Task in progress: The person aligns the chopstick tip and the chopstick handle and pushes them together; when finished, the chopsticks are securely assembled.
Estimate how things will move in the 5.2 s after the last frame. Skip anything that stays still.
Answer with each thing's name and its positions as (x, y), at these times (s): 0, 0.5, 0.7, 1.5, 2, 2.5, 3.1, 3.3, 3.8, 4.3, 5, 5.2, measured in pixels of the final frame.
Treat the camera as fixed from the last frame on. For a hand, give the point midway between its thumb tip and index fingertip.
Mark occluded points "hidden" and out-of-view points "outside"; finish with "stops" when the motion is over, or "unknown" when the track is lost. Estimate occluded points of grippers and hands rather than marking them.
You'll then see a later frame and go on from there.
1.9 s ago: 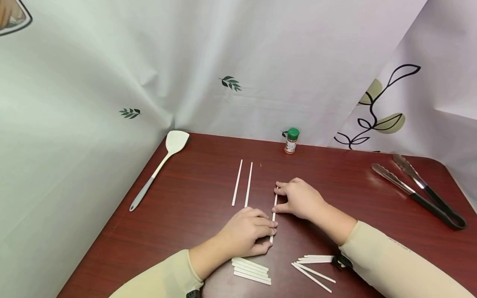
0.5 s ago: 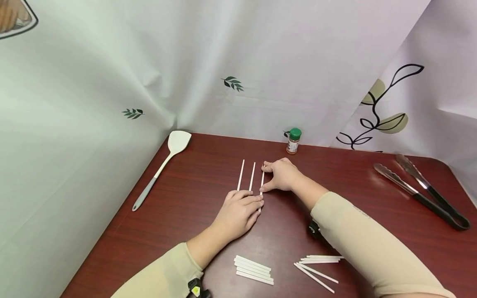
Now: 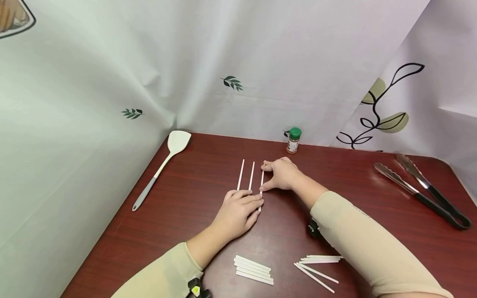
bunch of white chopstick handles: (253, 270) (253, 270) (253, 270) (253, 270) (253, 270) (257, 270) (256, 275) (257, 274) (258, 271) (260, 273) (263, 284) (263, 284)
bunch of white chopstick tips: (317, 267) (317, 267) (317, 267) (317, 267) (317, 267) (316, 265) (318, 271) (321, 272) (322, 273) (325, 279) (321, 281) (321, 281)
left hand: (259, 208) (260, 207) (263, 209) (269, 231) (262, 253) (265, 274) (264, 286) (264, 286) (264, 276) (261, 277) (260, 275) (261, 270)
right hand: (258, 179) (266, 173) (278, 184) (301, 228) (312, 239) (308, 265) (308, 275) (309, 276) (312, 277) (312, 281) (313, 274) (314, 267)

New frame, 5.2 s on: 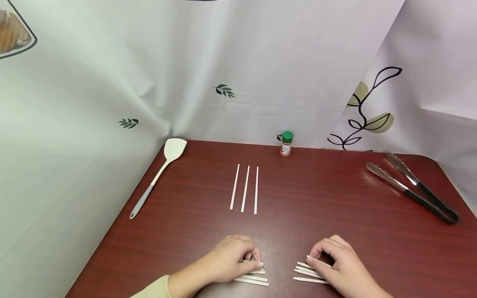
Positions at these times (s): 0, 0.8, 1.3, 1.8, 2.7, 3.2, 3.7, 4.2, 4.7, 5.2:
white chopstick handle: (250, 262) (262, 267) (271, 278) (273, 282) (273, 284) (274, 285) (277, 291) (275, 288) (279, 287) (278, 281)
white chopstick tip: (321, 262) (310, 281) (303, 287) (300, 290) (303, 290) (303, 293) (303, 292) (302, 292) (302, 291) (308, 283)
left hand: (257, 270) (272, 273) (278, 285) (277, 289) (279, 291) (279, 292) outside (280, 296) (281, 294) (280, 286)
right hand: (308, 265) (296, 283) (294, 295) outside (293, 297) outside unknown

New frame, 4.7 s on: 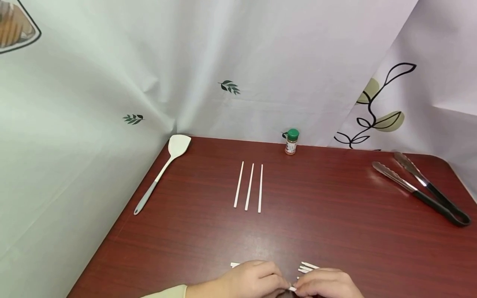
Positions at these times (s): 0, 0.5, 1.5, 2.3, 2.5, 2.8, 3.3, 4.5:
white chopstick handle: (283, 287) (283, 281) (285, 282) (295, 268) (296, 272) (295, 258) (287, 242) (276, 211)
white chopstick tip: (307, 293) (313, 285) (313, 286) (324, 251) (319, 247) (311, 227) (294, 208) (276, 185)
left hand: (285, 294) (284, 286) (286, 286) (286, 283) (289, 294) (289, 286) (287, 254) (276, 222)
right hand: outside (298, 290) (298, 292) (317, 256) (316, 247) (308, 228) (289, 208) (272, 191)

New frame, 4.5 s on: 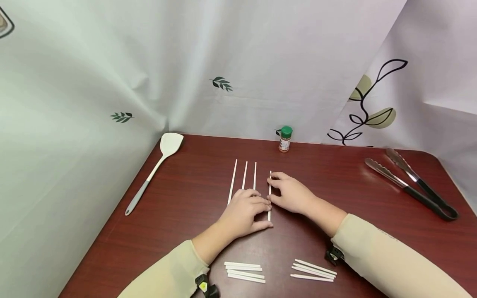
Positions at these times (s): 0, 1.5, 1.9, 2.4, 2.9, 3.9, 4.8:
white chopstick handle: (269, 209) (266, 199) stops
bunch of white chopstick handles: (244, 272) (244, 272) (244, 272) (244, 272) (244, 272) (248, 272) (252, 246)
bunch of white chopstick tips: (313, 271) (313, 271) (313, 271) (313, 271) (313, 271) (311, 273) (307, 251)
left hand: (270, 220) (266, 207) (267, 208) (262, 212) (261, 228) (260, 279) (260, 252)
right hand: (266, 189) (261, 180) (271, 176) (300, 180) (309, 199) (295, 280) (292, 251)

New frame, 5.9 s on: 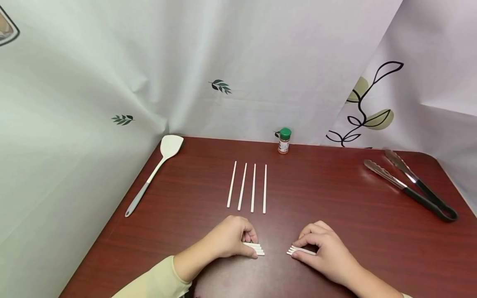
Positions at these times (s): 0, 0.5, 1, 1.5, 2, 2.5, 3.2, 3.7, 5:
white chopstick handle: (249, 244) (249, 244) (252, 235) (260, 245) (268, 249) (271, 252) (272, 252) (272, 252) (274, 246)
white chopstick tip: (306, 249) (310, 240) (310, 241) (306, 251) (304, 257) (303, 261) (303, 259) (304, 258) (307, 248)
bunch of white chopstick handles: (251, 249) (228, 246) stops
left hand: (252, 256) (252, 253) (260, 243) (271, 252) (275, 254) (277, 258) (277, 256) (277, 257) (275, 250)
right hand: (291, 256) (295, 242) (294, 243) (292, 255) (289, 264) (289, 268) (287, 266) (288, 264) (293, 254)

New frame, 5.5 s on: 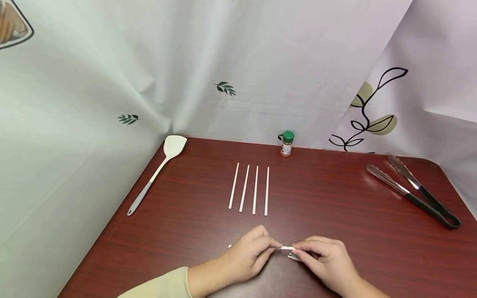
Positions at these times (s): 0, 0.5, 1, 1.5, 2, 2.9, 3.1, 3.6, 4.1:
white chopstick handle: (277, 248) (278, 250) (280, 242) (281, 233) (284, 231) (281, 219) (280, 223) (280, 219) (278, 212)
white chopstick tip: (308, 252) (309, 253) (308, 245) (308, 223) (310, 213) (290, 194) (288, 198) (285, 192) (279, 186)
left hand: (276, 252) (277, 254) (276, 247) (272, 244) (274, 246) (279, 238) (279, 236) (279, 232) (278, 227)
right hand: (291, 255) (290, 257) (295, 248) (310, 226) (312, 209) (291, 191) (287, 196) (280, 200) (275, 200)

